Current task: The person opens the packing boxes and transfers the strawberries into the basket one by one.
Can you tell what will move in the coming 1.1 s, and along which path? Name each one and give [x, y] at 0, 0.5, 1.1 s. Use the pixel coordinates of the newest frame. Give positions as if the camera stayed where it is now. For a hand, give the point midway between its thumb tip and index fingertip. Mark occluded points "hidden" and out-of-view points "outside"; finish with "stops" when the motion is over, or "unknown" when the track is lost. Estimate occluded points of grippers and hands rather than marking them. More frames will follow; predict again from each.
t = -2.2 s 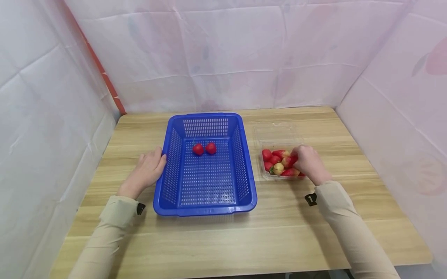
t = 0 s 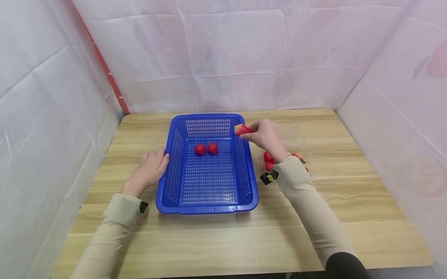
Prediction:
long red strawberry with pale top: [242, 130] [225, 130] [222, 139]
right hand: [251, 135] [235, 137] [232, 139]

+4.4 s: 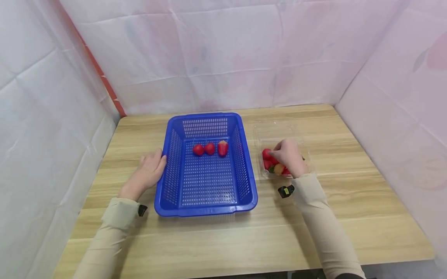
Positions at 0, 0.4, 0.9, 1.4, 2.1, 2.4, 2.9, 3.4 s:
round red strawberry with long stem: [267, 154] [267, 153] [267, 153] [269, 153] [269, 148] [266, 144] [257, 140] [241, 136]
right hand: [279, 154] [277, 158] [277, 157] [278, 156] [277, 149] [274, 145] [263, 140] [247, 136]

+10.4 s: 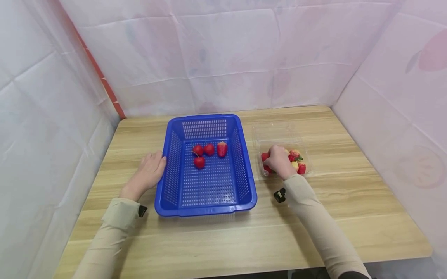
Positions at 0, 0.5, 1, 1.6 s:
small red strawberry: [265, 157] [267, 154] [267, 145] [248, 142]
right hand: [276, 162] [275, 157] [275, 150] [256, 145]

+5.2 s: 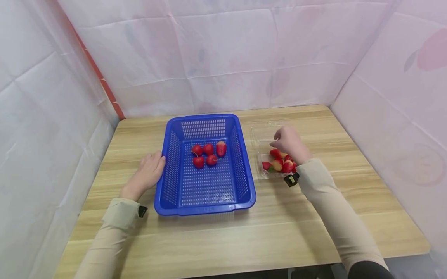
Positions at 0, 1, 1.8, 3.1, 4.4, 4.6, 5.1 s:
long red strawberry with yellowish end: [277, 153] [272, 153] [265, 155] [258, 140] [226, 141] [225, 141] hidden
right hand: [282, 142] [285, 154] [278, 158] [269, 146] [237, 145] [236, 144] [230, 149]

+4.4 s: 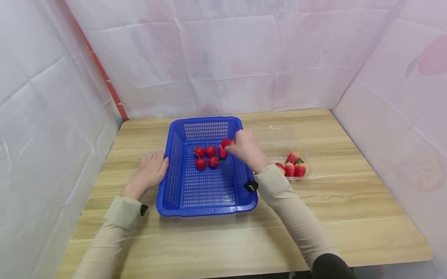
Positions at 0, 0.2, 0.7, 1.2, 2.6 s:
long red strawberry with yellowish end: [228, 143] [227, 143] hidden hidden [225, 164]
right hand: [239, 147] [237, 146] [232, 151] [230, 159] [231, 146]

